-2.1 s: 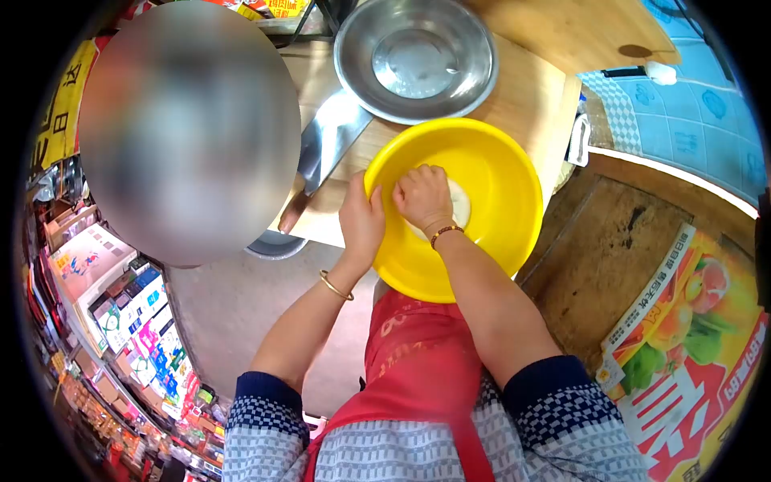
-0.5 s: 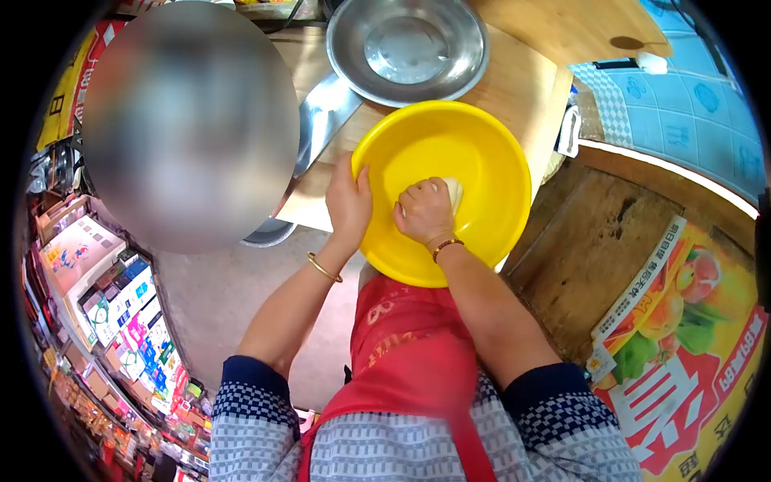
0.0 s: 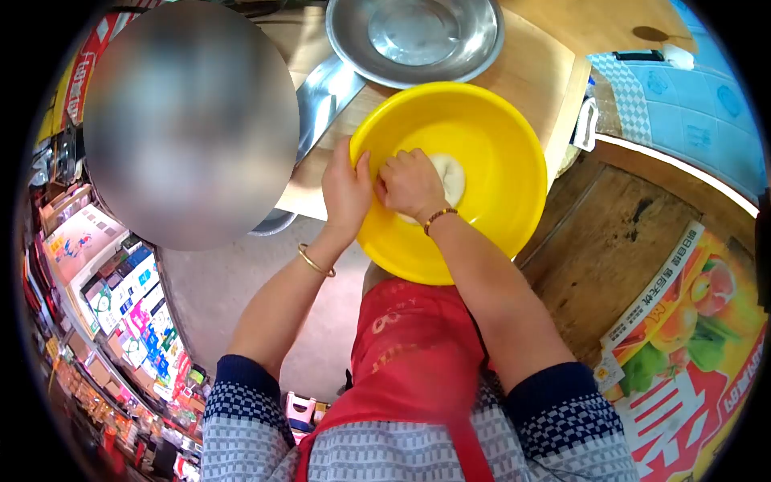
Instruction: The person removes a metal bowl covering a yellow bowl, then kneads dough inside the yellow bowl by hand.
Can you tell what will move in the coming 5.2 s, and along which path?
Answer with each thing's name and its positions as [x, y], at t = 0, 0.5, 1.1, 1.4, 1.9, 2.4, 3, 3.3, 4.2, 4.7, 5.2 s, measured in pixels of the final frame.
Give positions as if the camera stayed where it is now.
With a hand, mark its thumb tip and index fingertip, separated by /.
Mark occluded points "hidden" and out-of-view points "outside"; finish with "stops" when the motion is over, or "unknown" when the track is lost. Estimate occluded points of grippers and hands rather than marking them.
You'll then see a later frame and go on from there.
white dough ball: [438, 183] [443, 196] [439, 184] [439, 185] [453, 206] [445, 178] [442, 179] [465, 213] [444, 187] [447, 214] [455, 201]
right hand: [381, 183]/[389, 183] [406, 183]/[410, 178] [407, 139]/[416, 143] [404, 138]/[415, 142] [409, 193]/[418, 193] [390, 156]/[396, 159] [383, 163]/[392, 161] [421, 226]/[432, 222] [386, 181]/[394, 181] [409, 202]/[418, 200] [414, 200]/[424, 202]

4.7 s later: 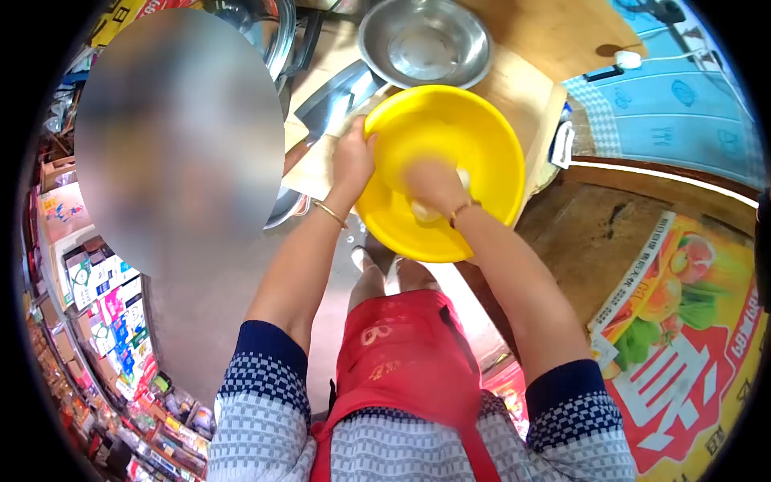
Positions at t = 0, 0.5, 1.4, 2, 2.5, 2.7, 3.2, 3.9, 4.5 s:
white dough ball: [438, 196] [446, 186] [430, 172] [432, 174] [432, 177] [438, 190] [442, 176] [439, 164] [465, 197]
yellow plastic bowl: [440, 174] [442, 166] [440, 171] [439, 162] [439, 168] [440, 173] [442, 163] [443, 158] [443, 173]
right hand: [406, 182]/[414, 184] [411, 182]/[419, 187] [390, 198]/[396, 195] [403, 137]/[410, 144] [400, 137]/[409, 143] [414, 151]/[425, 156] [412, 158]/[416, 160] [395, 138]/[401, 141] [429, 201]/[438, 199]

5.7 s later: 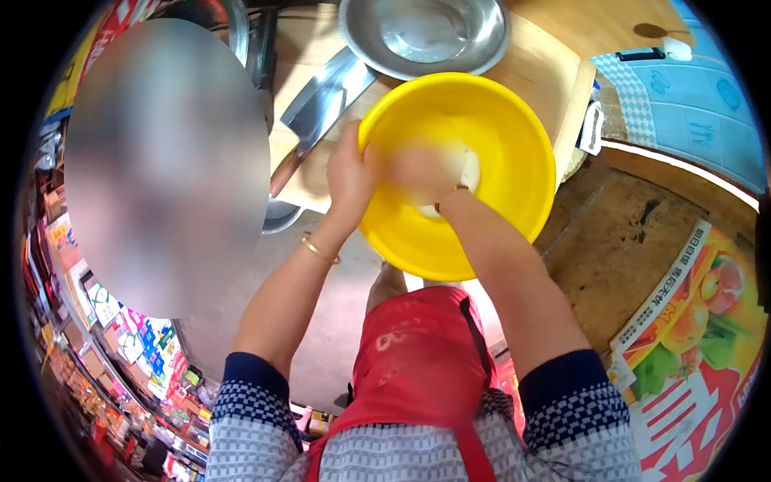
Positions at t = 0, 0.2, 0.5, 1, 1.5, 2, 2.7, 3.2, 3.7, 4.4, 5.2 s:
white dough ball: [451, 178] [449, 168] [453, 177] [447, 170] [451, 195] [447, 177] [441, 162] [462, 197] [455, 193] [452, 172] [442, 173]
right hand: [390, 169]/[398, 171] [404, 198]/[411, 196] [422, 141]/[431, 144] [413, 124]/[424, 130] [417, 151]/[432, 158] [414, 148]/[421, 154] [395, 126]/[403, 130] [419, 186]/[433, 185] [417, 185]/[427, 185] [395, 162]/[404, 164] [411, 125]/[418, 127]

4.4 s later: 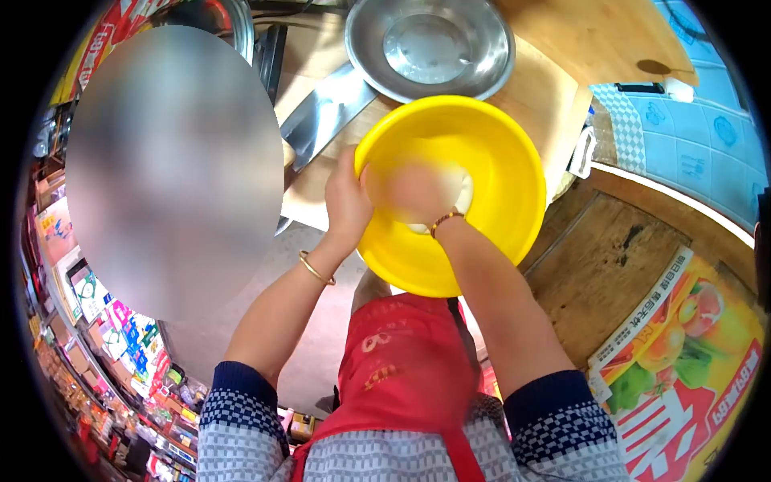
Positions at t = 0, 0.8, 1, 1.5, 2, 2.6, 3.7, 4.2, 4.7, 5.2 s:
right hand: [391, 185]/[399, 186] [409, 148]/[415, 150] [406, 145]/[414, 151] [403, 158]/[416, 159] [414, 177]/[419, 181] [394, 151]/[402, 156] [414, 208]/[424, 199] [395, 194]/[400, 187] [387, 205]/[387, 197] [408, 158]/[413, 158]

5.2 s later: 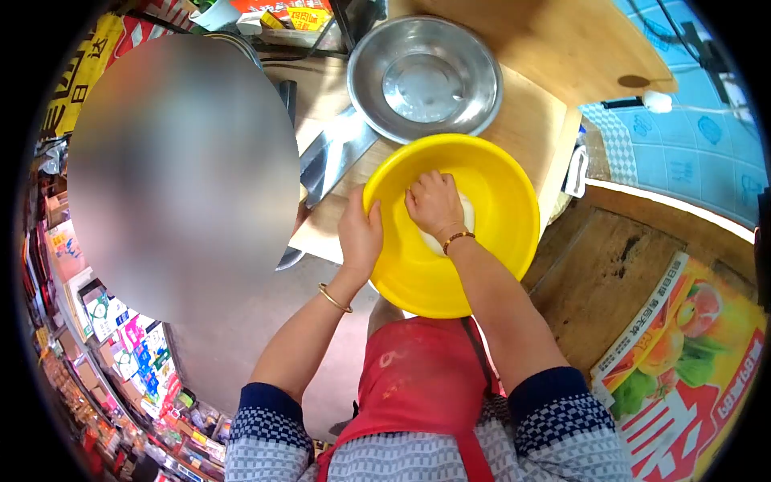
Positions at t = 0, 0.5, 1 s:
white dough ball: [448, 223] [444, 215] [457, 248]
right hand: [410, 194]/[415, 194] [405, 180]/[414, 184] [425, 246]/[431, 246]

